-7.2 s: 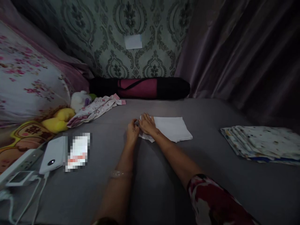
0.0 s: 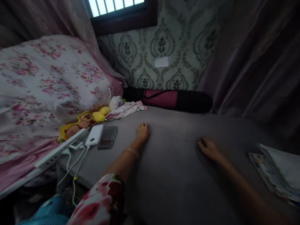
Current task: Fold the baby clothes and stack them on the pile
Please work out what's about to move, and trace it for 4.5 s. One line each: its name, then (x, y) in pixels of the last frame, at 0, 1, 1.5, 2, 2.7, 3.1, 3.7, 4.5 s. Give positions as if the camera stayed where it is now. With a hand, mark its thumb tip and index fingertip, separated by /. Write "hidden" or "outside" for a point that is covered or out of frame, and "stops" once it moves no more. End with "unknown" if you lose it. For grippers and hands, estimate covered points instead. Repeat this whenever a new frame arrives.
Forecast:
pink heart-patterned baby shirt: (127, 109) (127, 109) (127, 109) (132, 112) (143, 117) (154, 124) (180, 133) (173, 140)
left hand: (148, 127)/(147, 127) (117, 113)/(116, 112) (118, 115)/(113, 115) unknown

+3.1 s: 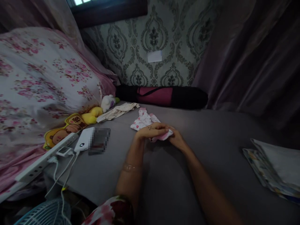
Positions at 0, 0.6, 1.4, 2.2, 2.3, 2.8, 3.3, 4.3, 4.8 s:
pink heart-patterned baby shirt: (149, 124) (175, 131) (170, 138) (169, 138) (170, 137) (171, 134) (171, 129) (170, 105) (167, 104)
left hand: (170, 131)/(169, 134) (163, 134)/(170, 126) (170, 130)/(171, 131) (159, 134)/(159, 132) (159, 133)/(158, 133) (157, 126)/(154, 128) (150, 114)/(149, 114) (150, 78)/(149, 78) unknown
right hand: (164, 134)/(161, 130) (192, 128)/(194, 129) (174, 134)/(173, 135) (179, 131)/(178, 133) (179, 132)/(179, 134) (187, 135)/(195, 140) (214, 125)/(208, 124) (218, 78)/(214, 80) (212, 80)/(212, 84)

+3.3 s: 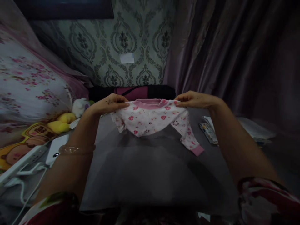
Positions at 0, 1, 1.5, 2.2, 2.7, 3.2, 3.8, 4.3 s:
pink heart-patterned baby shirt: (150, 117) (147, 98) (144, 97) (151, 99) (149, 99) (150, 147) (149, 146) (147, 138)
left hand: (130, 105)/(129, 107) (126, 76)/(125, 76) unknown
right hand: (175, 105)/(173, 106) (174, 75)/(173, 76) (171, 76)/(173, 79) (174, 77)/(173, 81) (185, 76)/(180, 79) (169, 103)/(171, 107) (162, 117)/(164, 118) (160, 113)/(162, 114)

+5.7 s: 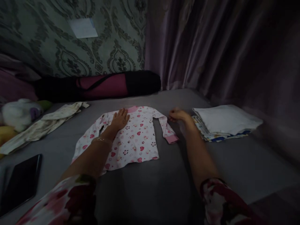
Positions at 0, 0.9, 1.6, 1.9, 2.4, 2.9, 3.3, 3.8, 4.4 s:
pink heart-patterned baby shirt: (129, 136) (129, 133) (131, 133) (130, 133) (128, 133) (128, 133) (128, 133) (122, 139) (119, 138)
left hand: (129, 116)/(127, 110) (152, 113)/(150, 109) (154, 114)/(151, 109) (154, 114)/(150, 108) (152, 114)/(150, 109) (154, 114)/(151, 109) (145, 117)/(143, 111) (95, 159)/(90, 155) (45, 133)/(49, 136)
right hand: (167, 115)/(167, 117) (180, 116)/(180, 112) (187, 107)/(185, 103) (185, 108)/(184, 107) (158, 111)/(156, 108) (170, 110)/(172, 107) (170, 110)/(172, 107) (126, 118)/(126, 112) (114, 115)/(116, 115)

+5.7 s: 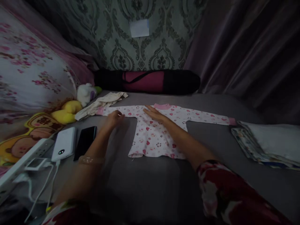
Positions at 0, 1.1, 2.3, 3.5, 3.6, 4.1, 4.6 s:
left hand: (123, 115)/(121, 116) (137, 147)/(134, 145) (124, 150)/(130, 140) (154, 126)/(153, 120) (151, 126)/(148, 119) (149, 130)/(147, 123) (152, 153)/(151, 141)
right hand: (144, 110)/(144, 105) (189, 157)/(187, 148) (194, 156)/(187, 148) (157, 127)/(158, 120) (161, 126)/(164, 119) (171, 133)/(171, 124) (181, 165)/(172, 152)

